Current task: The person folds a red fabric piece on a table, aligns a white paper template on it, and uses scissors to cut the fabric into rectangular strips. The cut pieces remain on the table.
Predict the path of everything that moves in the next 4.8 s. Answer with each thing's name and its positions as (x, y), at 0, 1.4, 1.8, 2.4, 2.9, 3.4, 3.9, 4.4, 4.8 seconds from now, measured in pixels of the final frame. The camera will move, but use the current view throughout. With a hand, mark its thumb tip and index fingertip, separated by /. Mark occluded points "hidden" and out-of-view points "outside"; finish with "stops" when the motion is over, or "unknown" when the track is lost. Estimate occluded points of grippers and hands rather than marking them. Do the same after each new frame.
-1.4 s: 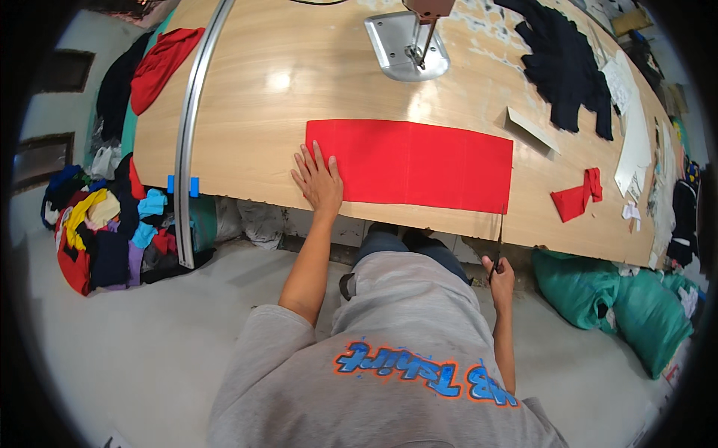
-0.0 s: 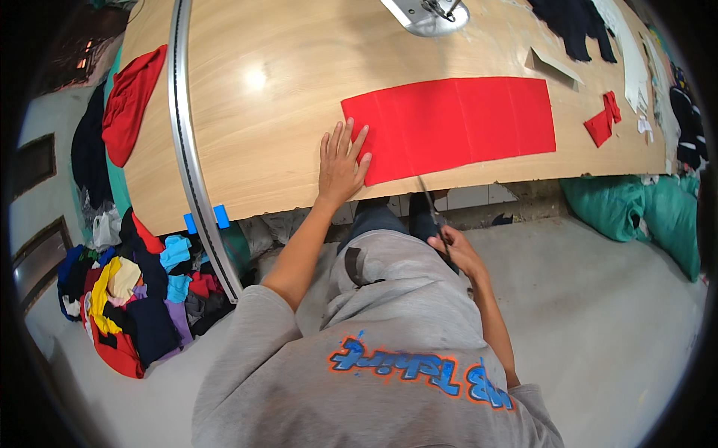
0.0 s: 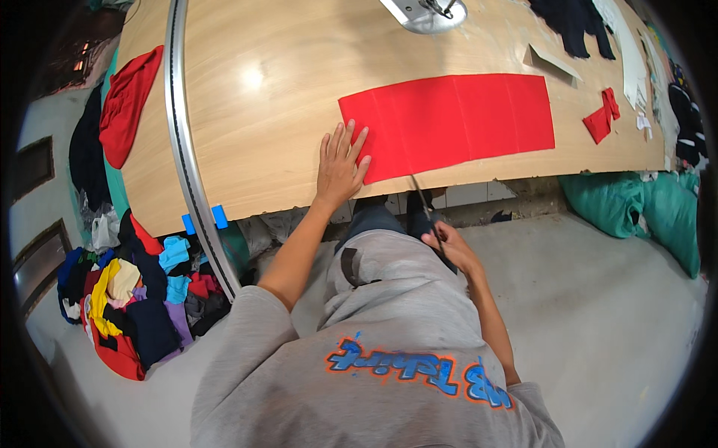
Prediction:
scissors: (429, 217) (403, 187) (402, 181) (397, 163) (399, 156) (396, 147) (393, 132) (385, 120) (449, 182)
large folded red fabric: (449, 121) (447, 121) (446, 119) (445, 119) (446, 118) (446, 118) (446, 116) (445, 117) (464, 116)
red fabric strip: hidden hidden hidden hidden hidden hidden hidden (368, 131) (323, 117)
left hand: (368, 156)/(364, 127) (368, 167)/(363, 137) (369, 167)/(363, 137) (370, 168)/(362, 136) (370, 168)/(362, 137) (371, 168)/(362, 137) (371, 167)/(363, 137) (370, 166)/(361, 136) (327, 144)/(316, 119)
right hand: (423, 235)/(437, 240) (394, 202)/(405, 215) (394, 195)/(406, 209) (389, 178)/(400, 194) (391, 170)/(402, 185) (388, 158)/(400, 175) (384, 144)/(397, 160) (376, 133)/(393, 147) (437, 201)/(449, 213)

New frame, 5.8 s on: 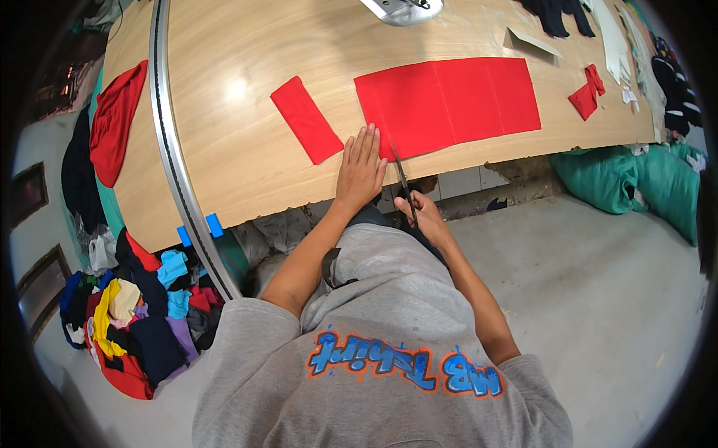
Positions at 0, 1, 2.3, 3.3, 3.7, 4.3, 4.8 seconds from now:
scissors: (404, 184) (402, 171) (395, 143) (391, 124) (388, 113) (380, 99) (466, 181)
narrow red fabric strip: hidden hidden hidden hidden (374, 103) (371, 100) (326, 64)
left hand: (385, 160)/(376, 131) (384, 160)/(376, 129) (386, 159)/(377, 130) (386, 160)/(379, 132) (388, 160)/(378, 133) (388, 158)/(377, 131) (369, 87)/(356, 63)
right hand: (395, 199)/(410, 212) (394, 189)/(406, 200) (387, 155)/(397, 171) (384, 137)/(397, 152) (381, 124)/(395, 141) (370, 110)/(387, 126) (456, 197)/(461, 212)

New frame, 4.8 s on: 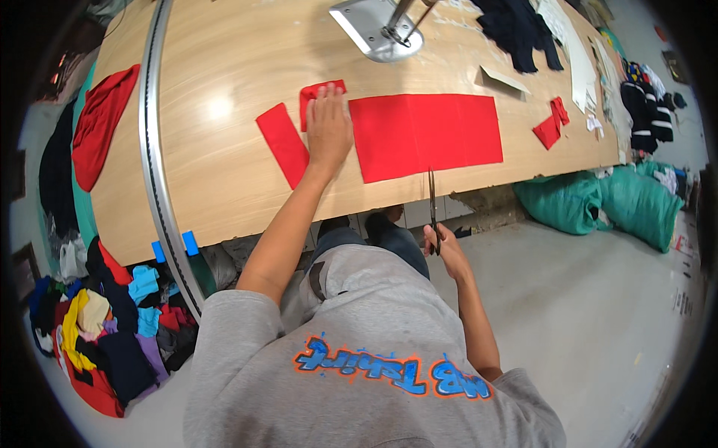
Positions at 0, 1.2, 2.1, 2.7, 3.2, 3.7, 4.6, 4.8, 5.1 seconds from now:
scissors: (433, 211) (414, 198) (413, 176) (414, 166) (412, 155) (409, 138) (401, 131) (435, 166) (484, 207)
large folded red fabric: (427, 134) (425, 135) (422, 134) (422, 133) (421, 132) (418, 132) (432, 131) (448, 130) (450, 129)
left hand: (349, 120)/(339, 96) (381, 165)/(367, 134) (381, 164)/(363, 134) (382, 164)/(363, 134) (383, 163)/(365, 133) (384, 163)/(365, 133) (378, 162)/(360, 132) (365, 157)/(353, 129) (434, 150)/(432, 124)
right hand: (424, 225)/(428, 239) (407, 211)/(415, 226) (406, 186)/(414, 204) (406, 172)/(411, 190) (403, 161)/(411, 178) (402, 146)/(410, 164) (393, 140)/(404, 156) (427, 178)/(436, 191) (476, 222)/(483, 233)

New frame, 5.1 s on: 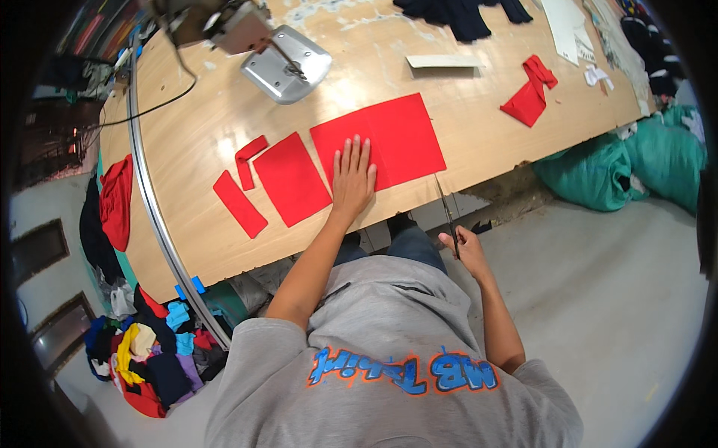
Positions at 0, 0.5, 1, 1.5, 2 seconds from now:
scissors: (449, 216) (446, 222) (420, 206) (421, 205) (419, 197)
left hand: (373, 169)/(364, 142) (388, 167)/(371, 143) stops
right hand: (439, 236)/(453, 245) (445, 242)/(455, 246) (415, 223)/(432, 230) (415, 222)/(433, 232) (412, 212)/(428, 224)

